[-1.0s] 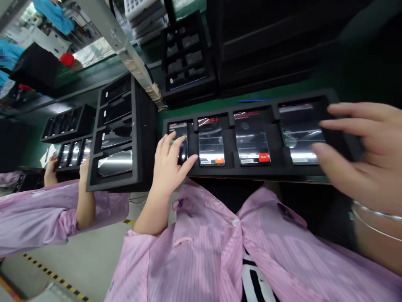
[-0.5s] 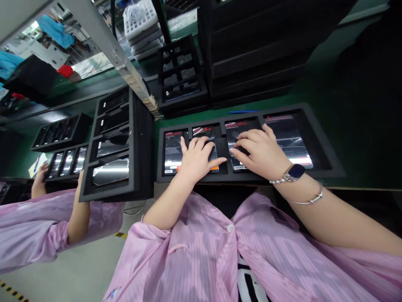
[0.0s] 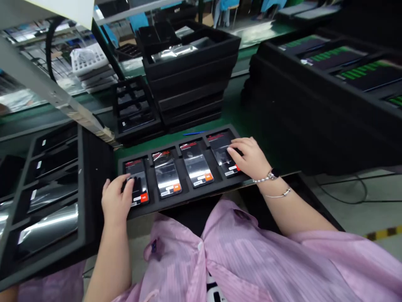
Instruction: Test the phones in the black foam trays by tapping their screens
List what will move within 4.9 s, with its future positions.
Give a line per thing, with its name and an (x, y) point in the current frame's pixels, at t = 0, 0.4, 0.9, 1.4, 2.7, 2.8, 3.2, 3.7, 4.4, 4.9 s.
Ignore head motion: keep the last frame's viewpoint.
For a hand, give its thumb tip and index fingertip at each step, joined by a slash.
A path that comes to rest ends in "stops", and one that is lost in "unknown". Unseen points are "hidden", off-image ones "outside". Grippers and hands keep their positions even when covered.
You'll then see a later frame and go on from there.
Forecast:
left hand: (127, 180)/(126, 175) (130, 181)/(111, 166) (140, 180)/(138, 176) (150, 186)/(144, 178) (142, 214)/(135, 203) (142, 214)/(135, 203) (171, 209)/(162, 191) (172, 190)/(163, 175) (147, 196)/(136, 185) (141, 198)/(133, 188)
right hand: (229, 148)/(228, 147) (224, 149)/(224, 145) (219, 154)/(221, 154) (223, 161)/(224, 159) (231, 190)/(228, 171) (232, 192)/(230, 173) (217, 188)/(217, 171) (204, 180)/(204, 162) (216, 192)/(214, 172) (229, 172)/(228, 153)

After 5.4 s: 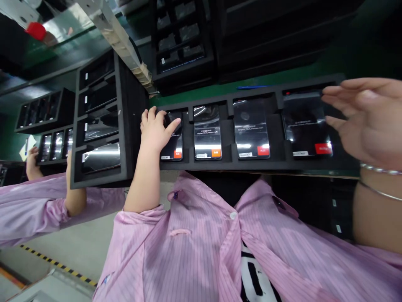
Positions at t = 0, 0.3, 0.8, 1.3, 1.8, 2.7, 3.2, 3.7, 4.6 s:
blue pen: (254, 86) (254, 86) (254, 86) (237, 84) (384, 223) (400, 153) (306, 159) (308, 160) (245, 160)
blue pen cap: (242, 87) (242, 87) (242, 87) (254, 131) (274, 206) (234, 172) (181, 161) (166, 154) (174, 159)
left hand: (178, 120)/(168, 115) (177, 117)/(169, 116) (174, 116)/(164, 115) (170, 112)/(161, 113) (296, 212)/(258, 196) (252, 171)/(247, 171) (190, 160)/(191, 161) (173, 153)/(174, 153) (172, 159)/(175, 159)
right hand: (345, 103)/(333, 85) (333, 103)/(331, 85) (252, 79)/(244, 78) (224, 74)/(229, 68) (329, 216)/(349, 216) (345, 143)/(381, 152) (276, 148)/(292, 159) (277, 149)/(292, 160) (221, 156)/(231, 163)

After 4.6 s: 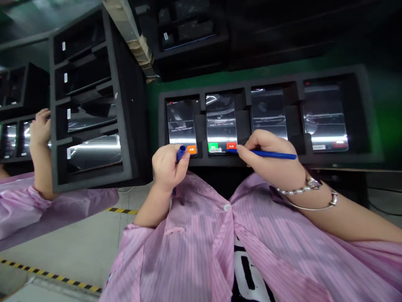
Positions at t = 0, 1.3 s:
blue pen: (263, 154) (240, 169)
blue pen cap: (181, 153) (187, 167)
left hand: (187, 153)/(186, 153) (191, 175)/(182, 177)
right hand: (238, 149)/(252, 157) (205, 164)/(227, 167)

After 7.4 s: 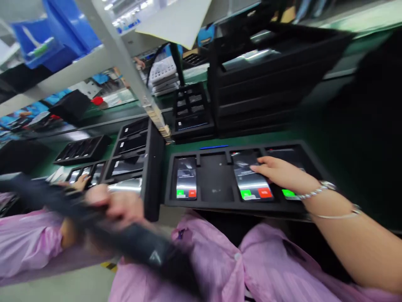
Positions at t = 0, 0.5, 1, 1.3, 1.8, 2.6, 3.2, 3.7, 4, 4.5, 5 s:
black smartphone: hidden (103, 203) (218, 174) stops
right hand: (249, 166)/(252, 163) (259, 177)/(264, 154) (256, 210)/(254, 190) (289, 216)/(298, 192) (283, 207)/(294, 179) (251, 212)/(252, 188) (265, 200)/(269, 185) (248, 196)/(250, 177) (241, 198)/(244, 175) (287, 198)/(291, 178) (286, 162)/(290, 143)

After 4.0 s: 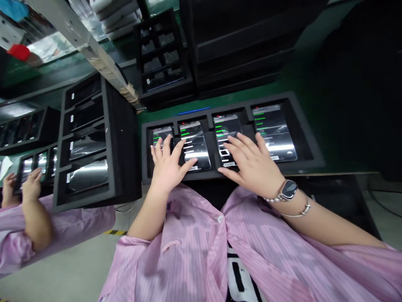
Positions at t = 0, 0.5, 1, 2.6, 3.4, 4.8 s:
left hand: (194, 159)/(184, 141) (164, 163)/(152, 149) (164, 151)/(146, 131) (157, 102)/(157, 105) (159, 171)/(160, 165) (166, 170)/(154, 155)
right hand: (218, 167)/(221, 143) (262, 161)/(267, 139) (267, 122)/(272, 98) (306, 139)/(300, 128) (281, 152)/(276, 146) unknown

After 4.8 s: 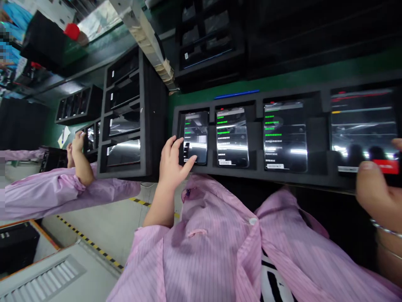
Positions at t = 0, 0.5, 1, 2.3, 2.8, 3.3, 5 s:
black foam tray with four phones: (267, 137) (267, 137) (267, 137) (288, 126) (262, 131) stops
left hand: (194, 157)/(183, 139) (196, 156)/(185, 136) (233, 160)/(223, 137) (184, 159)/(156, 129) (201, 170)/(189, 152) (229, 172)/(220, 150) (187, 151)/(172, 132)

